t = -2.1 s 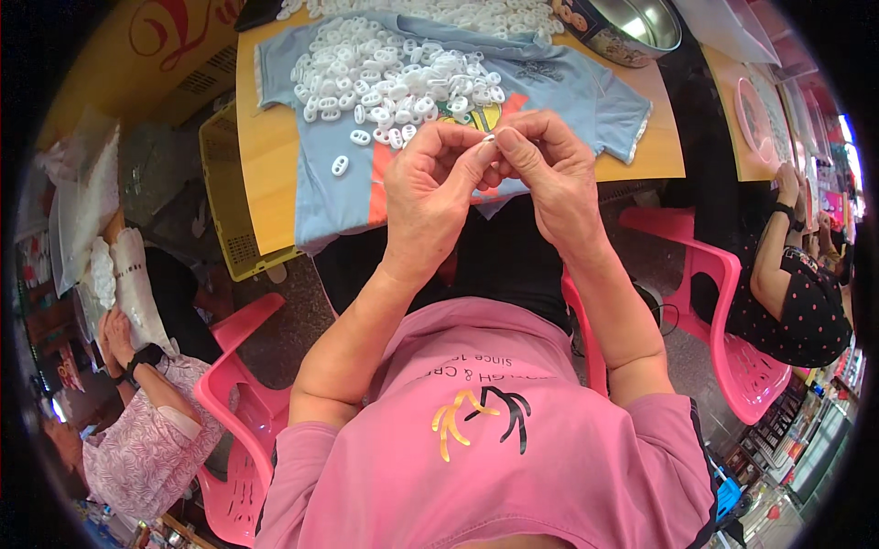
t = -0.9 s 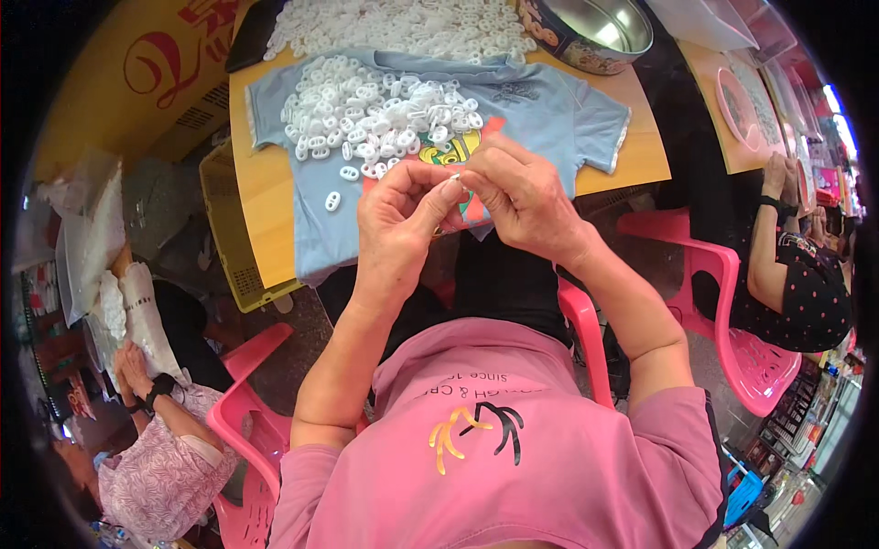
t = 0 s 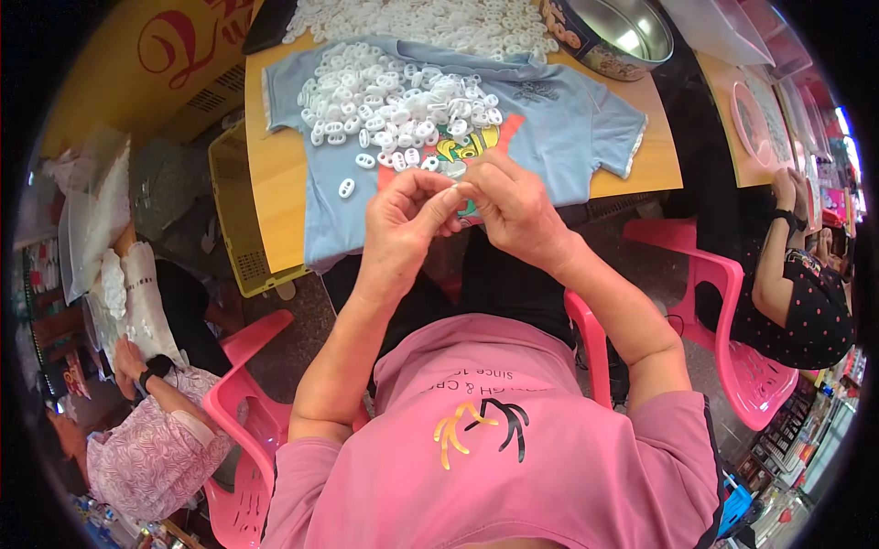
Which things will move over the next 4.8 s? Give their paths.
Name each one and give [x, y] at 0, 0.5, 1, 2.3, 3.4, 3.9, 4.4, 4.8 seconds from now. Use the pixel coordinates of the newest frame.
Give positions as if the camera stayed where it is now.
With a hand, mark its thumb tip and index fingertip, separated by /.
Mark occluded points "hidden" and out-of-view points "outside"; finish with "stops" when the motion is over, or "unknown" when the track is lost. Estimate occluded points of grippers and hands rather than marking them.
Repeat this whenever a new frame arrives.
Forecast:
small white plastic insert: [457, 185] [415, 175] [426, 168] [466, 163] stops
white oval plastic cord-lock shell: hidden [455, 120] [472, 124] [485, 143] [498, 166] [502, 146] [492, 147] [490, 149]
left hand: [457, 192]/[455, 189] [407, 180]/[407, 178] [421, 175]/[420, 173] [458, 169]/[463, 158] [470, 167]/[471, 162] stops
right hand: [469, 183]/[476, 184] [479, 133]/[465, 120] [482, 135]/[482, 123] [496, 150]/[484, 131] [509, 170]/[510, 160] [518, 149]/[508, 143] [507, 156]/[506, 151] [502, 157]/[503, 147]

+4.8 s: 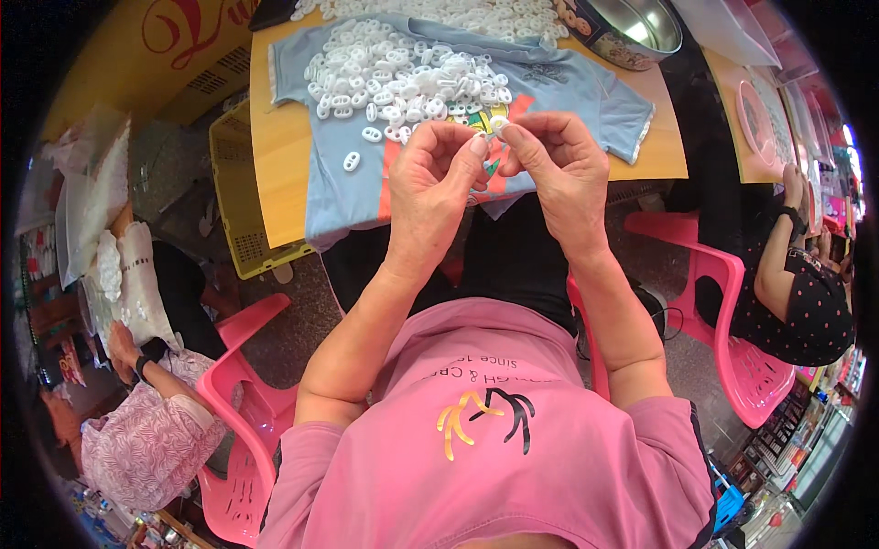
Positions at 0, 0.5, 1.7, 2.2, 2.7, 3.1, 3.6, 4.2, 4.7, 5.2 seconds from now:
white oval plastic cord-lock shell: [500, 125] [493, 124] [475, 138] [457, 169] [238, 154] hidden hidden hidden hidden hidden
small white plastic insert: hidden hidden hidden hidden hidden hidden hidden [488, 114] [503, 152] [507, 144]
left hand: [482, 140]/[478, 137] [477, 138]/[473, 135] [470, 148]/[494, 126] [467, 182]/[498, 160] [252, 147]/[246, 129] [226, 174]/[202, 163] [407, 163]/[404, 133] [463, 151]/[470, 121] [493, 164]/[502, 142] [503, 152]/[503, 146]
right hand: [512, 132]/[513, 123] [507, 135]/[504, 116] [495, 142]/[491, 94] [479, 171]/[475, 97] [537, 114]/[530, 101] [540, 95]/[542, 85] [481, 119]/[478, 106] [497, 111]/[487, 120] [518, 149]/[504, 147] [546, 111]/[548, 102]

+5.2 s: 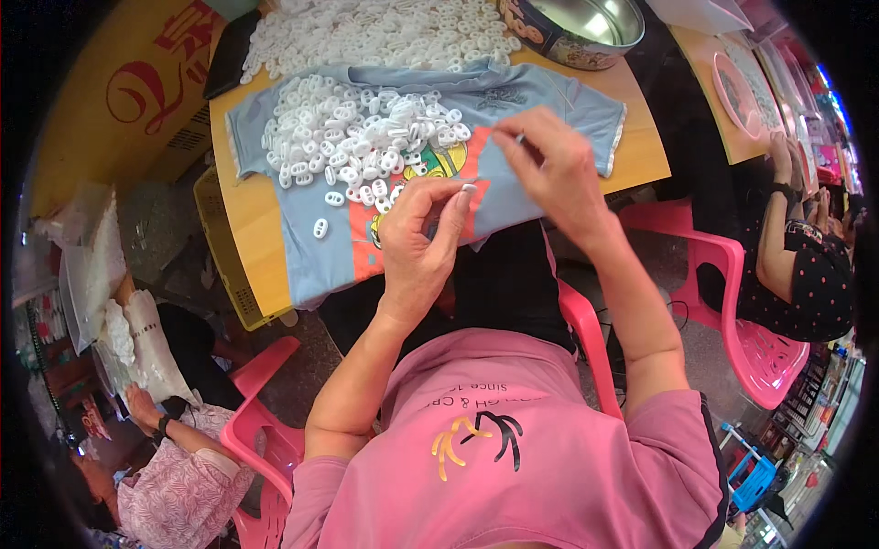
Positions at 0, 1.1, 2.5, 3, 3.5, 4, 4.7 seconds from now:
small white plastic insert: [468, 187] [447, 178] [455, 202] [459, 208] [434, 193] [438, 186] [444, 196]
left hand: [465, 196]/[464, 189] [438, 188]/[439, 180] [447, 203]/[448, 191] [452, 206]/[454, 196] [434, 195]/[430, 181] [433, 190]/[437, 184] [444, 203]/[441, 199]
right hand: [504, 141]/[506, 131] [516, 110]/[519, 103] [528, 122]/[528, 114] [521, 126]/[522, 114] [524, 131]/[527, 123] [514, 145]/[505, 130] [465, 179]/[454, 182]

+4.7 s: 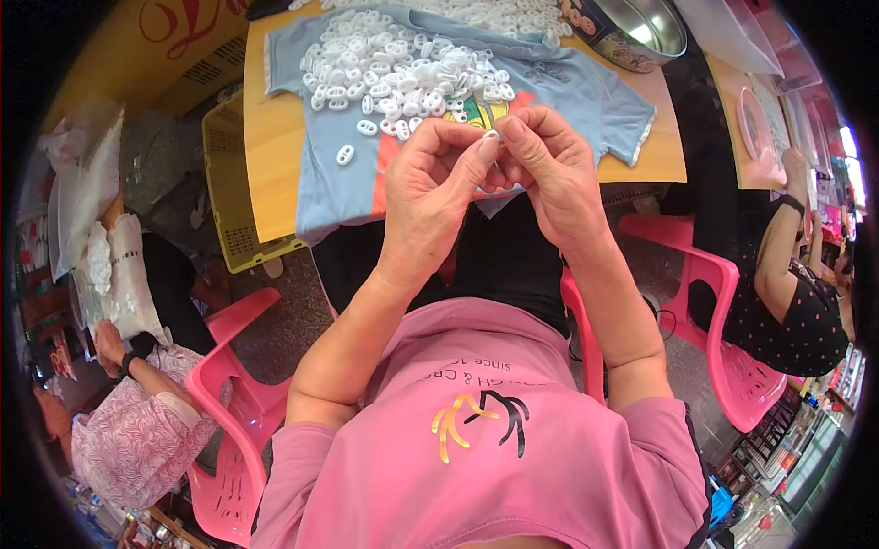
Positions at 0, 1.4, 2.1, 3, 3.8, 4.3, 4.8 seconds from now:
small white plastic insert: [492, 136] [475, 141] [489, 171] [480, 189] [397, 166] [442, 138] [450, 133]
white oval plastic cord-lock shell: hidden hidden hidden hidden [435, 130] [470, 124] [471, 139]
left hand: [492, 141]/[487, 140] [476, 146]/[471, 145] [493, 178]/[490, 175] [478, 196]/[478, 194] [390, 169]/[394, 168] [438, 141]/[439, 142] [448, 139]/[452, 131]
right hand: [515, 124]/[500, 128] [497, 144]/[498, 136] [500, 174]/[515, 171] [489, 192]/[499, 193] [445, 135]/[443, 118] [489, 121]/[464, 110] [481, 148]/[485, 127]

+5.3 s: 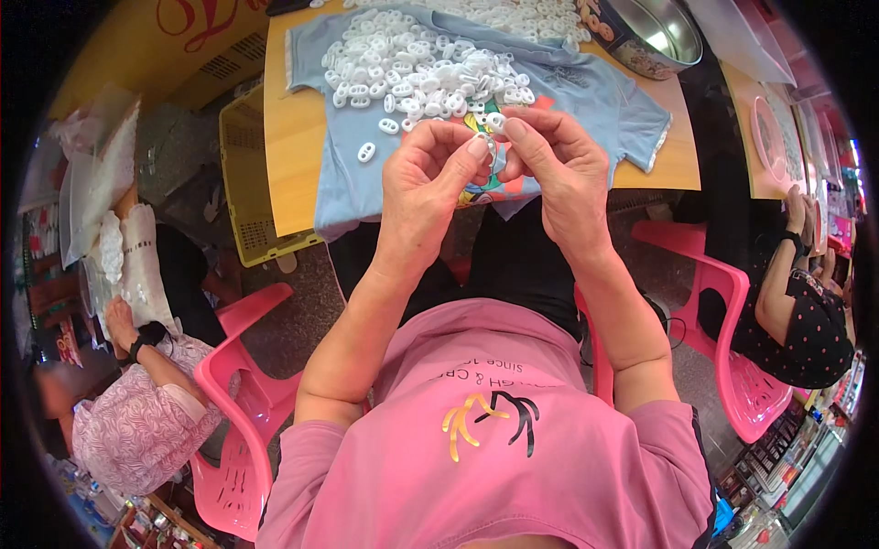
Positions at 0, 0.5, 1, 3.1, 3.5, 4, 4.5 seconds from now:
small white plastic insert: hidden hidden hidden [510, 97] [525, 103] [527, 114] [522, 138]
left hand: [481, 143]/[478, 143] [480, 141]/[475, 142] [473, 141]/[477, 144] [251, 165]/[230, 147] [416, 154]/[422, 135] [519, 131]/[521, 116] [515, 145]/[515, 133]
right hand: [514, 129]/[506, 115] [505, 135]/[504, 121] [500, 141]/[498, 130] [525, 100]/[528, 91] [532, 105]/[529, 107] [541, 118]/[528, 123] [533, 148]/[536, 132]

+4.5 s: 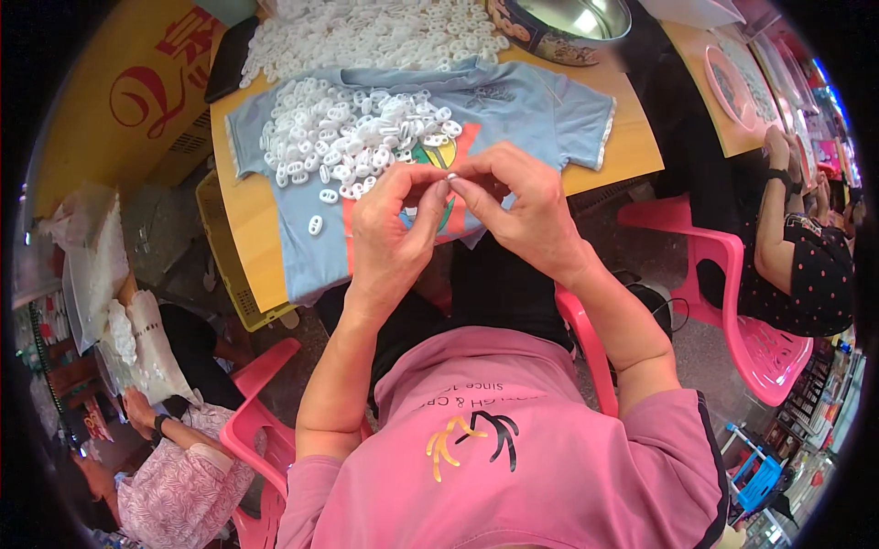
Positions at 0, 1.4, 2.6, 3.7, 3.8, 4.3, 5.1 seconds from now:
small white plastic insert: [450, 177] [446, 174] [451, 185] [438, 189] [436, 188] [444, 191] [438, 205]
left hand: [445, 187]/[443, 173] [439, 174]/[442, 172] [451, 191]/[451, 190] [430, 191]/[436, 193] [430, 192]/[436, 195] [441, 196]/[444, 197] [437, 207]/[439, 212]
right hand: [463, 184]/[463, 167] [526, 113]/[527, 105] [471, 161]/[462, 171] [458, 178]/[446, 183] [459, 183]/[449, 185] [458, 189]/[460, 185] [453, 209]/[452, 201]

